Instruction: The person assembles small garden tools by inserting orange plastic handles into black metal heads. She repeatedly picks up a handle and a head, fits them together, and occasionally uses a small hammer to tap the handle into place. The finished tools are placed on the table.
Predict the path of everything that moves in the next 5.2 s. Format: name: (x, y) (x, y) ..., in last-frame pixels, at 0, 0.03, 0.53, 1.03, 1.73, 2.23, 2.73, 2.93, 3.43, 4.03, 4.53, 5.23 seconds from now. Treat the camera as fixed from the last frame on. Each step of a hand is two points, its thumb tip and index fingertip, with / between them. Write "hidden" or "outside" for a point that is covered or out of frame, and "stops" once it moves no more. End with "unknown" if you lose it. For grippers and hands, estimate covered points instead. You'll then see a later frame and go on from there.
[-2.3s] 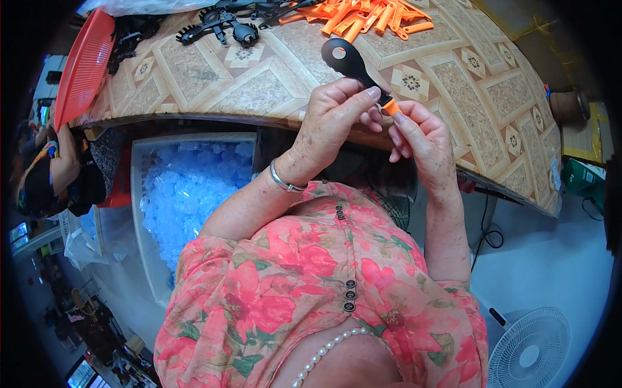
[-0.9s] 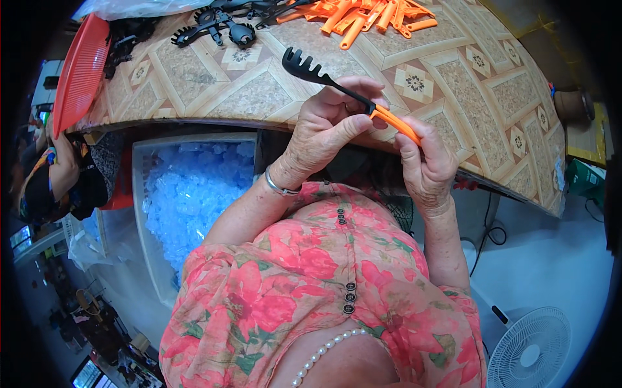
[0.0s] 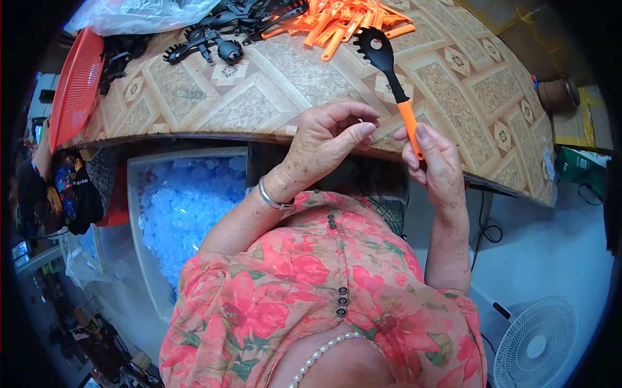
black pasta server with orange handle: (396, 87) (395, 88) (387, 90) (411, 120) (395, 109) (378, 111) (358, 122) (351, 124) (253, 61) (264, 56) (288, 101) (380, 122)
left hand: (370, 129)/(377, 118) (372, 128)/(379, 117) (377, 123)/(384, 118) (395, 145)/(415, 122) (377, 133)/(383, 127) (358, 139)/(360, 131) (341, 150)/(343, 145) (336, 148)/(339, 143) (269, 98)/(279, 89) (260, 76)/(273, 54) (298, 110)/(305, 97) (390, 135)/(387, 140)
right hand: (418, 126)/(396, 138) (420, 128)/(395, 139) (393, 135)/(380, 129) (412, 127)/(391, 123) (387, 115)/(370, 97) (354, 129)/(339, 103) (338, 137)/(320, 120) (331, 136)/(314, 119) (272, 111)/(276, 67) (297, 89)/(295, 69) (324, 116)/(322, 96) (404, 144)/(396, 144)

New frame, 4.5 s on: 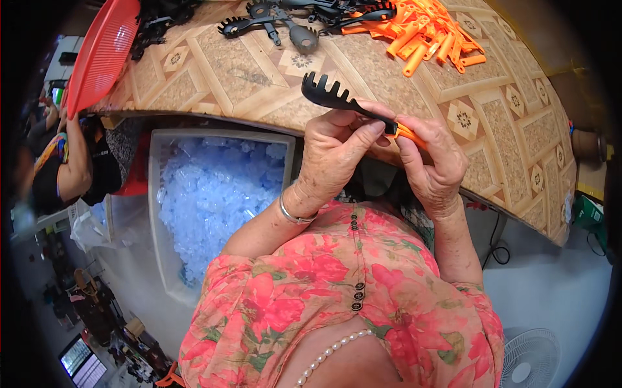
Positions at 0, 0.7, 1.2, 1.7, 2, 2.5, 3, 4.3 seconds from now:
black pasta server with orange handle: (369, 113) (447, 152) (441, 156) (428, 135) (437, 136) (412, 125) (401, 124) (398, 132)
left hand: (379, 126)/(388, 114) (454, 167)/(449, 169) (449, 171)/(444, 172) (439, 151)/(438, 146) (452, 160)/(446, 151) (429, 144)/(413, 141) (419, 140)/(400, 141) (416, 153)/(399, 149)
right hand: (401, 137)/(406, 119) (463, 176)/(454, 174) (451, 180)/(448, 174) (447, 165)/(452, 154) (450, 162)/(456, 148) (426, 155)/(436, 137) (416, 154)/(424, 137) (412, 158)/(419, 145)

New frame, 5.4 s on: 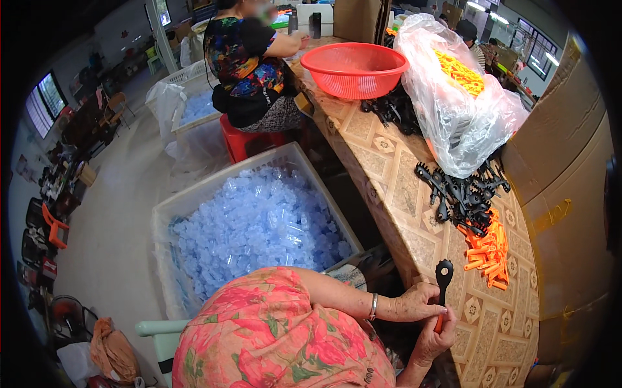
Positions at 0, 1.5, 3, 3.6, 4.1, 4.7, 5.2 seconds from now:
black pasta server with orange handle: (442, 295) (465, 298) (461, 293) (462, 292) (429, 314) stops
left hand: (441, 311)/(434, 306) (461, 311)/(454, 305) (456, 310)/(449, 300) (452, 308)/(450, 304) (423, 328)/(421, 326) (423, 323)/(419, 329) (421, 315)/(417, 326)
right hand: (437, 312)/(447, 306) (457, 315)/(464, 310) (450, 309)/(461, 304) (455, 312)/(457, 310) (430, 328)/(427, 325) (425, 327)/(422, 318) (425, 319)/(417, 308)

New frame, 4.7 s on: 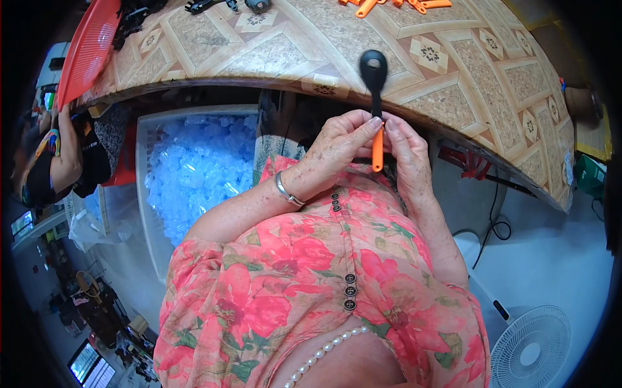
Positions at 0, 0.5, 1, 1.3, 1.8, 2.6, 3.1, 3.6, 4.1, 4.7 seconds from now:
black pasta server with orange handle: (376, 107) (368, 104) (366, 103) (384, 107) (381, 105) (377, 103) (381, 80) (383, 96) (398, 83) (383, 84)
left hand: (379, 122)/(385, 130) (365, 116)/(379, 128) (364, 119)/(377, 130) (369, 121)/(383, 130) (379, 119)/(393, 130) (374, 114)/(390, 127) (367, 91)/(377, 82) (394, 95)/(394, 91) (396, 89)/(404, 96) (390, 106)/(395, 94)
right hand: (389, 122)/(377, 112) (376, 116)/(354, 111) (371, 114)/(353, 112) (389, 117)/(365, 110) (394, 117)/(371, 108) (390, 118)/(375, 105) (409, 126)/(399, 122) (407, 138)/(405, 131) (424, 134)/(406, 131) (407, 126)/(396, 122)

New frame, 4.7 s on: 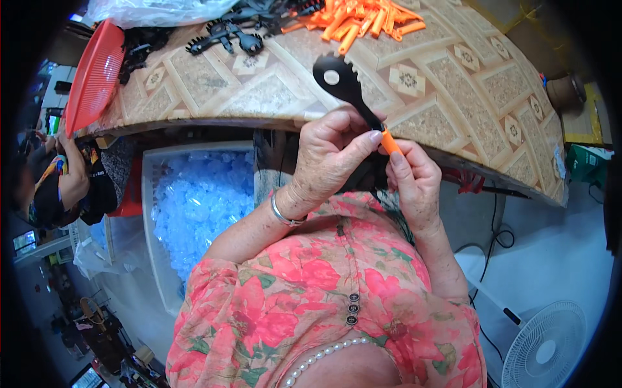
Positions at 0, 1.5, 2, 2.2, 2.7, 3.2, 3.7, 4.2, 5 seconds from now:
black pasta server with orange handle: (368, 115) (368, 81) (368, 89) (369, 91) (383, 82) (364, 101) (352, 130) (359, 144) (380, 157)
left hand: (376, 136)/(379, 124) (361, 92)/(364, 76) (366, 97)/(370, 84) (365, 98)/(368, 86) (377, 102)/(361, 82) (370, 118)/(378, 113) (364, 158)/(383, 146) (376, 176)/(399, 165) (389, 203)/(414, 183)
right hand: (393, 152)/(383, 149) (394, 95)/(393, 86) (383, 100)/(387, 87) (383, 101)/(386, 88) (388, 108)/(394, 96) (375, 127)/(368, 115) (367, 156)/(356, 145) (377, 178)/(359, 158) (406, 202)/(390, 163)

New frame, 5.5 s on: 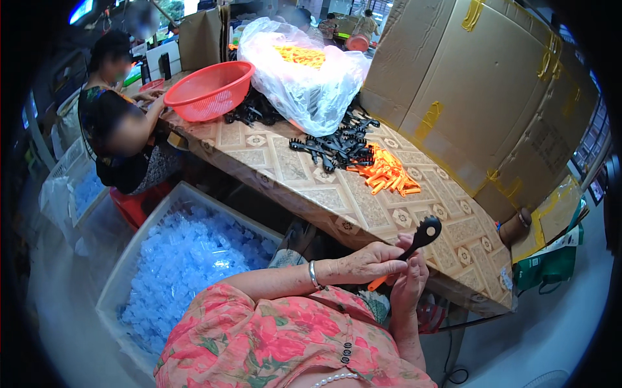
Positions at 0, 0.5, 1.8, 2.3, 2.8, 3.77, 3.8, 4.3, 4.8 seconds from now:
black pasta server with orange handle: (405, 255) (411, 257) (378, 197) (422, 224) (421, 226) (430, 145) (428, 128) (406, 51) (423, 228)
black pasta server head: (361, 163) (361, 163) (361, 163) (361, 163) (358, 166) (342, 138) (343, 136) (345, 138) (370, 196)
left hand: (404, 264)/(405, 273) (400, 265)/(400, 277) (375, 205)/(388, 211) (364, 173)/(363, 162) (356, 170)/(357, 165) (341, 134)/(345, 135) (341, 134)/(345, 134) (343, 135)/(347, 134) (369, 192)/(374, 192)
right hand: (415, 259)/(404, 243) (409, 259)/(401, 253) (374, 228)/(374, 216) (435, 241)/(432, 236) (436, 241)/(436, 238) (431, 157)/(422, 160) (431, 139)/(418, 140) (417, 65)/(394, 65) (426, 236)/(426, 236)

